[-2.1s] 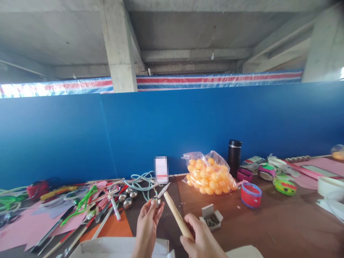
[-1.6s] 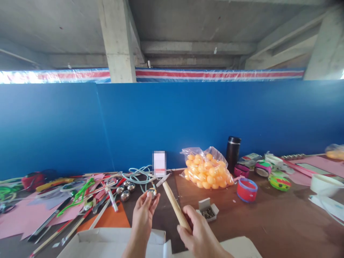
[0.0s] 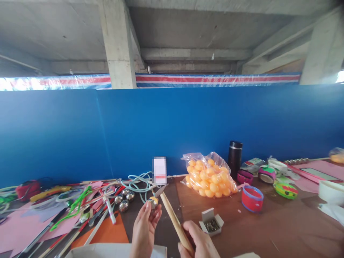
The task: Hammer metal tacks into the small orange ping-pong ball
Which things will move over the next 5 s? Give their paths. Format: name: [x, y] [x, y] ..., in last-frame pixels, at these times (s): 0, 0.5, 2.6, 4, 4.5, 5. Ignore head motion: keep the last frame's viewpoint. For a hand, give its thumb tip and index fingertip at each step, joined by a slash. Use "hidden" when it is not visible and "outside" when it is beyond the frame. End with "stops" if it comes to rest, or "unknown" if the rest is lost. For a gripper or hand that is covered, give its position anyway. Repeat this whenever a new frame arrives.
left hand: [152, 205]/[152, 202] [152, 204]/[150, 199] [150, 202]/[151, 198] [152, 200]/[149, 193] [158, 202]/[152, 193] [156, 202]/[152, 195]
right hand: [188, 249]/[184, 236] [186, 249]/[182, 237] [190, 242]/[185, 232] stops

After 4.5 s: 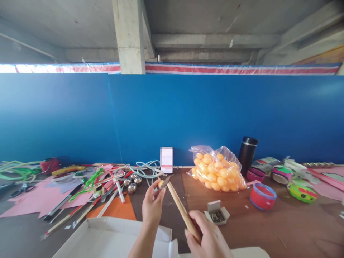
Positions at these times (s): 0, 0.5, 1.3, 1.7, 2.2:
wooden-handled hammer: [181, 207] [181, 205] [180, 206] [183, 206] [187, 214]
left hand: [164, 188]/[159, 180] [163, 188]/[159, 181] [158, 187]/[157, 185] stops

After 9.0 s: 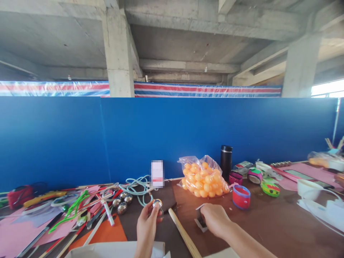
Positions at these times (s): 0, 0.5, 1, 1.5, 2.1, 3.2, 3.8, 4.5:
tack-studded orange ping-pong ball: [157, 205] [160, 203] [166, 206] [168, 207] [168, 207] [170, 209] stops
left hand: [158, 203]/[155, 201] [160, 203]/[158, 200] [164, 207]/[164, 203] [165, 208]/[166, 205] [165, 208]/[166, 206] [167, 209]/[169, 206] stops
right hand: [208, 217]/[205, 220] [196, 198]/[194, 202] [183, 205]/[183, 210] [184, 207]/[184, 209] [183, 207]/[182, 206] [182, 208]/[182, 208] [181, 210]/[179, 206] [184, 205]/[184, 206]

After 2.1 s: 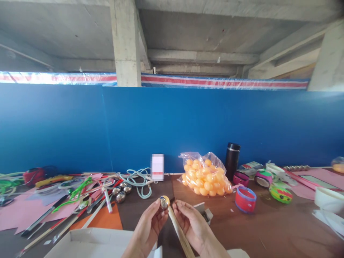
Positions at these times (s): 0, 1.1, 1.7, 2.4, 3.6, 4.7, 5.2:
tack-studded orange ping-pong ball: [164, 202] [166, 204] [166, 203] [167, 204] [168, 204] [170, 208] [170, 208]
left hand: [161, 203]/[162, 200] [163, 204]/[165, 201] [162, 203]/[165, 201] [163, 203]/[166, 201] [164, 204]/[167, 202] [167, 205]/[171, 204] [167, 205]/[171, 205]
right hand: [180, 205]/[178, 203] [178, 205]/[178, 205] [177, 207]/[176, 203] [180, 202]/[181, 203] [179, 204]/[178, 202] [177, 205]/[178, 212] [177, 206]/[179, 213]

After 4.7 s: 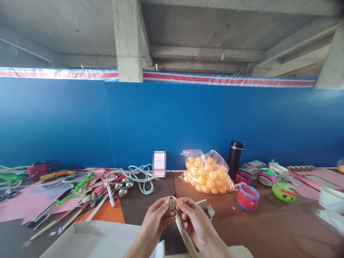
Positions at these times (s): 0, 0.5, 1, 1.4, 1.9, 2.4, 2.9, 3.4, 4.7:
wooden-handled hammer: [182, 229] [182, 229] [182, 229] [182, 229] [182, 229] [182, 229] [182, 229] [182, 229] [179, 221]
tack-studded orange ping-pong ball: [172, 204] [172, 204] [172, 204] [172, 204] [172, 205] [172, 205] [173, 205] [173, 206] [163, 197]
left hand: [170, 201]/[174, 200] [170, 201]/[173, 201] [170, 200]/[173, 200] [170, 201]/[173, 201] [170, 200]/[174, 201] [171, 200]/[176, 201] [171, 202]/[176, 203] [171, 201]/[177, 202] [161, 197]/[163, 196]
right hand: [180, 201]/[181, 208] [179, 202]/[181, 209] [180, 201]/[182, 211] [180, 202]/[183, 213] [179, 202]/[182, 212] [179, 202]/[180, 209] [179, 202]/[180, 209] [178, 202]/[180, 210] [186, 229]/[186, 220]

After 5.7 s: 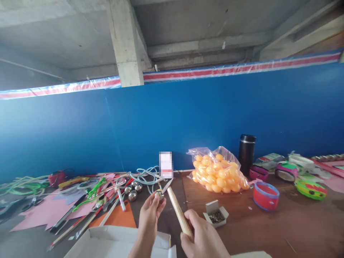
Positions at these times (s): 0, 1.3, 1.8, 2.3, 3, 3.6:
right hand: [191, 234]/[187, 226] [189, 234]/[184, 222] [189, 230]/[185, 219] [189, 234]/[185, 224] stops

